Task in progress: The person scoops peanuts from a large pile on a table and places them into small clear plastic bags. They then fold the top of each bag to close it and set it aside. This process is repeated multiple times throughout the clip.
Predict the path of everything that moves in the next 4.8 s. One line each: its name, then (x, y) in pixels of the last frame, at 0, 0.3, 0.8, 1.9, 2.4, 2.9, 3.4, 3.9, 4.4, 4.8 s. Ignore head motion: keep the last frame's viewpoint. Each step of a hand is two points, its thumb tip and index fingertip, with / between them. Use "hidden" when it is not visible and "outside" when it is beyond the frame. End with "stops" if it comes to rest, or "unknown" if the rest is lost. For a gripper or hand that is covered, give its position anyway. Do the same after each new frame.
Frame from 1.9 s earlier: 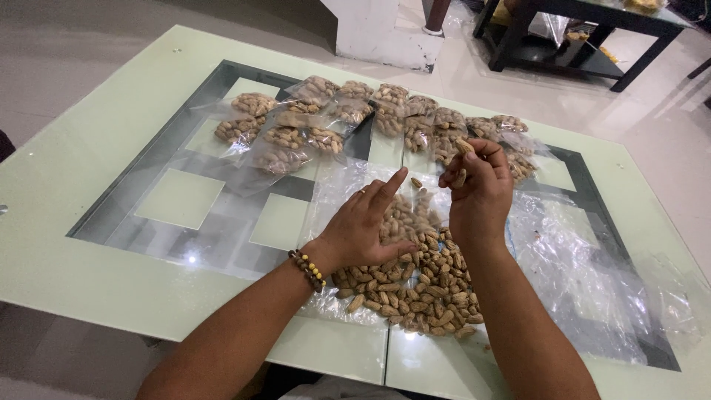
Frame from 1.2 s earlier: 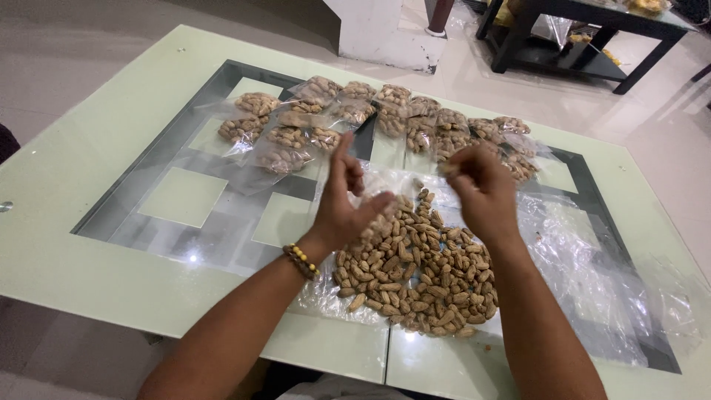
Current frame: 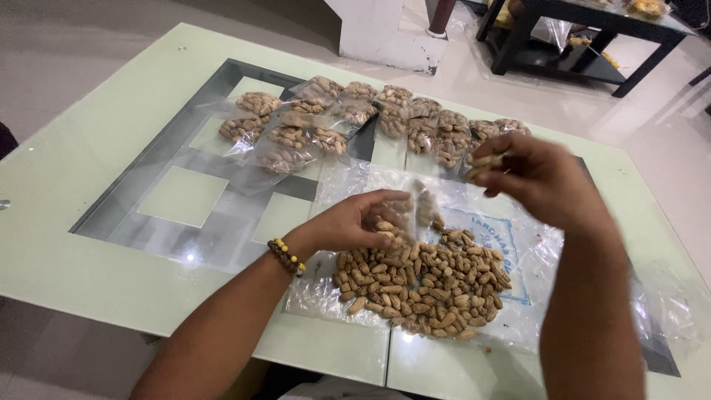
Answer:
small clear plastic bag of peanuts: (400, 220) (412, 220) (415, 221) (392, 207) (413, 222) (408, 220) (390, 196) stops
small handful of peanuts: (484, 166) (465, 165) (447, 153) hidden hidden hidden hidden hidden hidden hidden
left hand: (390, 245)/(409, 197) (402, 252)/(418, 203) (401, 254)/(421, 204) (399, 227)/(404, 193) (411, 248)/(419, 215) (405, 238)/(417, 209) (397, 213)/(394, 180) (391, 219)/(397, 185) (389, 219)/(393, 192) (390, 217)/(394, 192)
right hand: (482, 181)/(472, 159) (458, 186)/(444, 170) (432, 159)/(430, 151) (440, 237)/(431, 227) (448, 163)/(443, 152) (471, 157)/(464, 130) (427, 269)/(417, 261) (410, 273)/(403, 262) (418, 266)/(416, 263) (428, 318)/(420, 269)

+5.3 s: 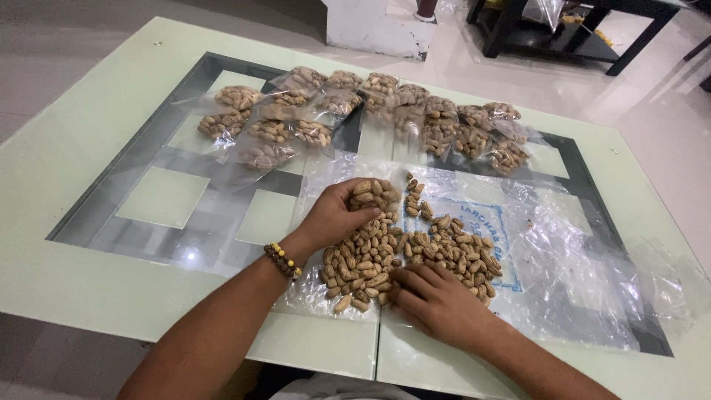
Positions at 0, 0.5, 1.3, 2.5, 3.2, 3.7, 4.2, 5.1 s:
small clear plastic bag of peanuts: (375, 193) (375, 193) (378, 194) (386, 200) (404, 210) (393, 202) (384, 199) (394, 206)
small handful of peanuts: hidden hidden hidden (443, 227) (450, 158) hidden hidden hidden
left hand: (380, 212)/(384, 190) (379, 209)/(383, 189) (381, 212)/(386, 186) (382, 216)/(391, 187) (396, 237)/(405, 204) (390, 224)/(396, 196) (391, 215)/(393, 187) (396, 225)/(404, 197)
right hand: (400, 311)/(390, 289) (440, 311)/(420, 252) (410, 274)/(404, 238) (443, 240)/(432, 228) (449, 171)/(434, 144) (485, 187)/(471, 163) (429, 249)/(419, 238) (471, 165)/(466, 151)

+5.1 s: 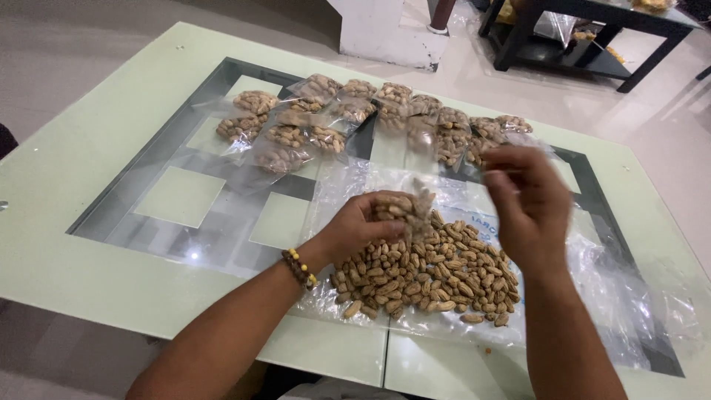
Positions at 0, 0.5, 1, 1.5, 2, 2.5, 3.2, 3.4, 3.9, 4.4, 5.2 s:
small clear plastic bag of peanuts: (404, 212) (394, 222) (397, 226) (392, 222) (392, 224) (390, 222) (394, 229) (395, 229) (396, 229) (406, 244) (402, 231)
left hand: (406, 231)/(414, 204) (389, 193)/(396, 188) (401, 207)/(401, 195) (390, 194)/(395, 185) (373, 198)/(383, 197) (381, 186)/(387, 193) (391, 205)/(394, 193) (395, 198)/(400, 200) (394, 191)/(401, 205) (408, 206)/(413, 209) (394, 192)/(400, 198)
right hand: (484, 173)/(479, 160) (423, 194)/(421, 195) (404, 210)/(401, 203) (415, 201)/(411, 189) (425, 215)/(411, 200) (420, 215)/(406, 210) (407, 207)/(406, 218) (407, 206)/(409, 216) (416, 207)/(414, 214) (420, 217)/(419, 217) (428, 206)/(421, 211)

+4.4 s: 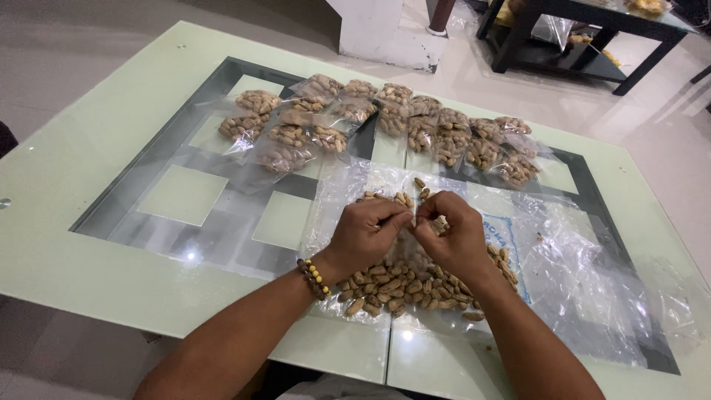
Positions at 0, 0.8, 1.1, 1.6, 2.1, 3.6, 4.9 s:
small clear plastic bag of peanuts: (407, 244) (403, 232) (406, 241) (412, 239) (419, 223) (368, 152) (368, 152)
empty clear plastic bag: hidden hidden hidden hidden hidden (590, 276) (439, 217)
left hand: (409, 207)/(414, 210) (395, 193)/(401, 199) (401, 212)/(405, 212) (392, 206)/(383, 213) (411, 224)/(414, 207) (395, 243)/(393, 225) (399, 224)/(398, 198)
right hand: (421, 218)/(420, 218) (429, 207)/(422, 212) (418, 212)/(415, 218) (427, 205)/(426, 211) (439, 197)/(438, 202) (597, 242)/(602, 237) (493, 216)/(495, 217)

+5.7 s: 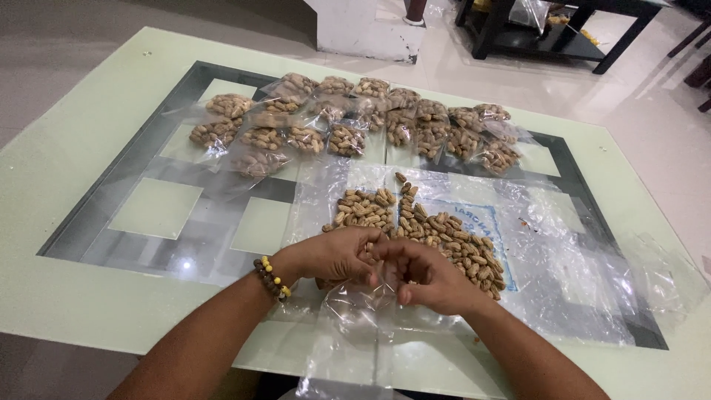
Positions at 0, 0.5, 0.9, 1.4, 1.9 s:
empty clear plastic bag: (355, 328) (349, 319) (353, 305) (360, 270) (384, 247)
left hand: (390, 283)/(392, 259) (362, 265)/(401, 229) (359, 256)/(393, 205) (346, 213)/(387, 196) (362, 226)/(369, 233)
right hand: (399, 302)/(371, 253) (391, 296)/(389, 275) (383, 280)/(386, 268) (406, 244)/(406, 252) (449, 241)/(418, 250)

